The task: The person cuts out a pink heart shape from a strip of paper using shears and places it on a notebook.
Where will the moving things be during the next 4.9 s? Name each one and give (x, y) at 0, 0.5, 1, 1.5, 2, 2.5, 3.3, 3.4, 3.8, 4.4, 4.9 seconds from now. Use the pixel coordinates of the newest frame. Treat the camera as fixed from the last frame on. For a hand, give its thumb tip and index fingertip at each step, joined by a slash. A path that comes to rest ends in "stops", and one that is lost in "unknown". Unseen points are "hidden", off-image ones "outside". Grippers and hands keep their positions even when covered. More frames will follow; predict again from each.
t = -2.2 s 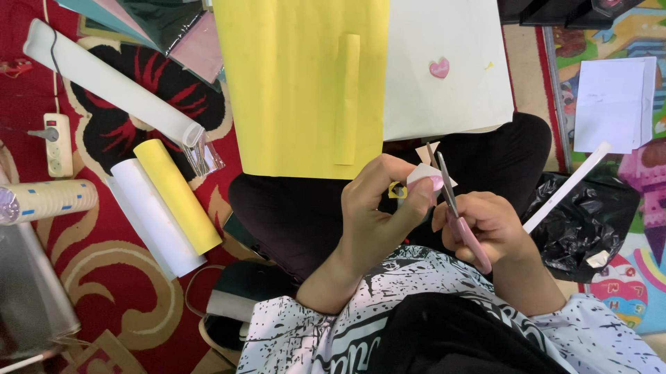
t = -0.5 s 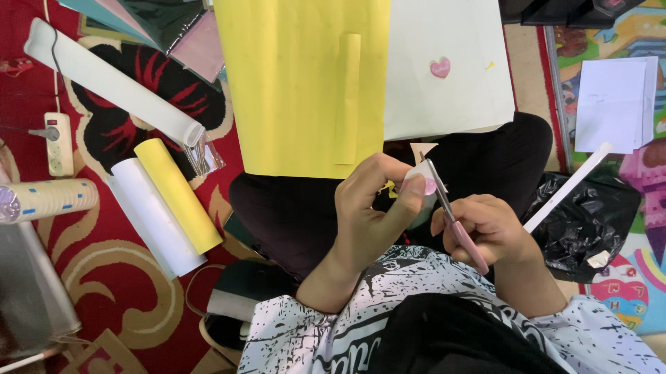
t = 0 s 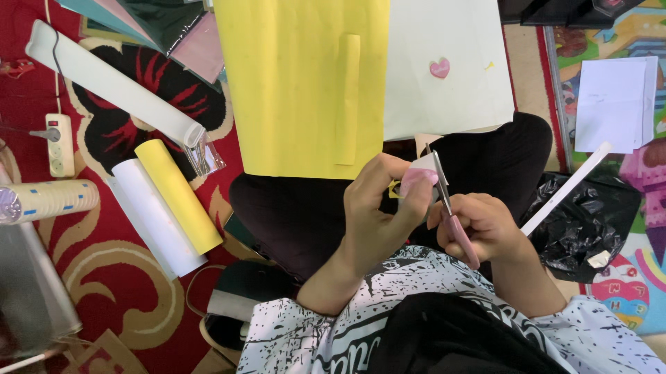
pink paper heart: (420, 177) (430, 188) (426, 188) (423, 188) (421, 188) (419, 188) (416, 187) (415, 187) (415, 186) (416, 186) (426, 191)
left hand: (430, 185)/(427, 181) (436, 190)/(430, 195) (432, 190)/(426, 200) (431, 190)/(425, 199) (428, 188)/(424, 196) (426, 187)/(424, 193) (424, 185)/(422, 194) (422, 184)/(421, 193) (420, 184)/(420, 195) (423, 183)/(422, 192) (442, 193)/(435, 197)
right hand: (441, 251)/(431, 227) (458, 262)/(448, 237) (459, 259)/(451, 238) (454, 261)/(437, 234) (454, 261)/(435, 235) (451, 260)/(432, 232) (450, 260)/(431, 235) (448, 259)/(430, 233) (447, 259)/(430, 233) (453, 265)/(436, 241) (458, 262)/(449, 239)

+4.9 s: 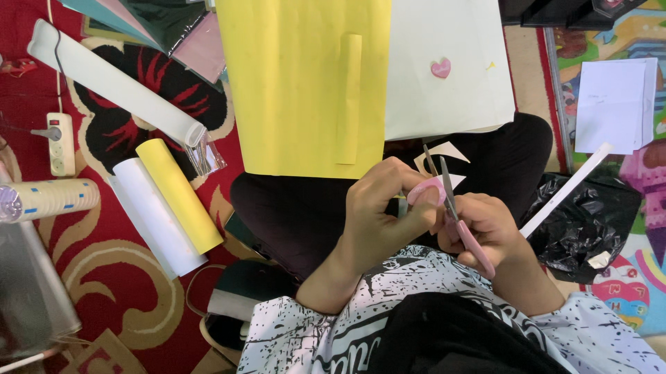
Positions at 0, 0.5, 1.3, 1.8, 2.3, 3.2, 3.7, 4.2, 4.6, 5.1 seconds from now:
pink-handled scissors: (454, 214) (453, 213) (449, 211) (449, 212) (448, 211) (444, 211) (443, 210) (436, 199) (429, 181) (487, 113)
pink paper heart: (427, 190) (425, 189) (423, 188) (422, 188) (422, 188) (418, 188) (417, 188) (409, 174) (402, 150) (394, 137)
left hand: (443, 193)/(436, 196) (432, 185)/(428, 199) (427, 186)/(424, 195) (427, 187)/(424, 196) (427, 185)/(424, 194) (424, 185)/(421, 194) (422, 185)/(418, 196) (414, 172)/(410, 182) (405, 150)/(404, 164) (406, 141)/(398, 153)
right hand: (459, 261)/(450, 239) (454, 260)/(448, 239) (447, 256)/(432, 231) (448, 255)/(427, 225) (446, 254)/(426, 225) (440, 254)/(427, 230) (440, 252)/(429, 231) (430, 238)/(424, 220) (422, 217)/(420, 206) (445, 160)/(454, 139)

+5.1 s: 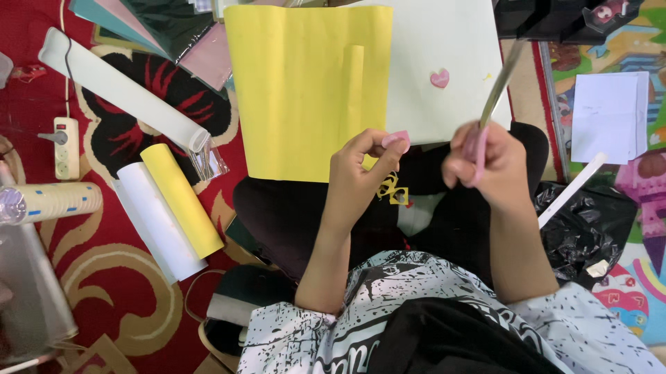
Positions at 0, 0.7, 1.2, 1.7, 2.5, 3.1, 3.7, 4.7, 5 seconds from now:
pink-handled scissors: (485, 119) (480, 103) (504, 91) (494, 105) (489, 114) (490, 120) (541, 78) (485, 78) (479, 42)
pink paper heart: (395, 140) (382, 125) (367, 165) (392, 214) (397, 213) (403, 214) (450, 149) (426, 136) (440, 92)
left hand: (407, 144)/(399, 156) (389, 150)/(368, 129) (370, 143)/(349, 127) (390, 156)/(380, 138) (415, 169)/(408, 166) (420, 173)/(406, 178) (406, 172)/(401, 160) (396, 156)/(384, 128) (337, 156)/(335, 141)
right hand: (444, 164)/(453, 144) (398, 115)/(430, 110) (441, 102)/(460, 95) (409, 135)/(445, 115) (412, 144)/(441, 128) (412, 154)/(445, 133) (461, 98)/(496, 86) (440, 106)/(460, 87) (449, 70)/(469, 63)

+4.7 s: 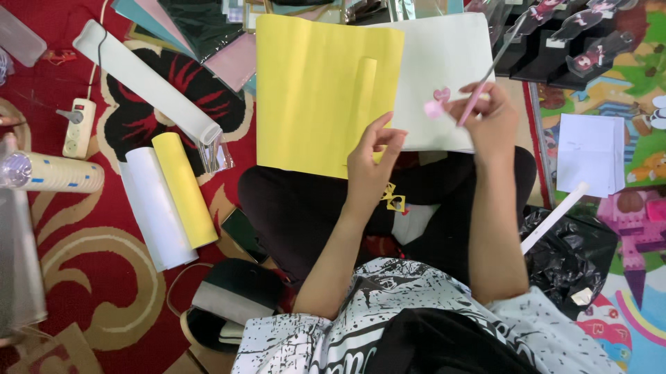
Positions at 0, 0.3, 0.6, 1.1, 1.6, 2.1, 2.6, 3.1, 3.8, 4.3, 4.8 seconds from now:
pink-handled scissors: (484, 82) (479, 63) (467, 63) (468, 58) (449, 112) (435, 136) (424, 142) (474, 106) (412, 171) stops
pink paper heart: (434, 108) (444, 93) (443, 94) (438, 90) stops
yellow-backed strip of pink hearts: (362, 109) (362, 109) (362, 109) (362, 109) (366, 105) (367, 102) (354, 104) (371, 137) (366, 137) stops
left hand: (403, 137)/(393, 116) (348, 137)/(347, 125) (358, 135)/(360, 126) (377, 128)/(355, 101) (374, 126)/(364, 107) (362, 122)/(368, 96) (370, 131)/(359, 105) (392, 145)/(383, 120) (396, 136)/(378, 113) (395, 140)/(369, 117) (393, 138)/(367, 117)
right hand: (443, 104)/(462, 89) (452, 85)/(470, 81) (445, 89)/(466, 78) (456, 77)/(474, 75) (449, 139)/(458, 129) (428, 158)/(425, 145) (400, 165)/(409, 150) (441, 126)/(450, 116) (403, 191)/(397, 186) stops

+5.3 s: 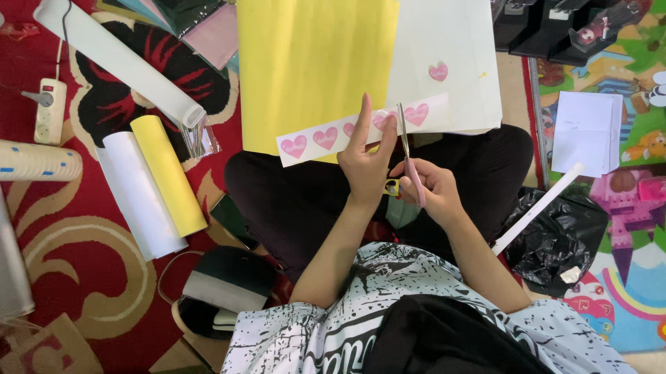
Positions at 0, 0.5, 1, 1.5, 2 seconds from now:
pink-handled scissors: (408, 158) (405, 154) (402, 143) (391, 125) (386, 125)
yellow-backed strip of pink hearts: (362, 130) (359, 126) (359, 116) (354, 105) (350, 103)
left hand: (392, 125)/(364, 103) (390, 123)/(362, 101) (387, 117)/(364, 96) (382, 101)/(361, 86) (376, 98)/(357, 85)
right hand: (401, 178)/(393, 174) (397, 176)/(393, 173) (393, 163)/(392, 162) (384, 138)/(384, 141) (379, 136)/(379, 140)

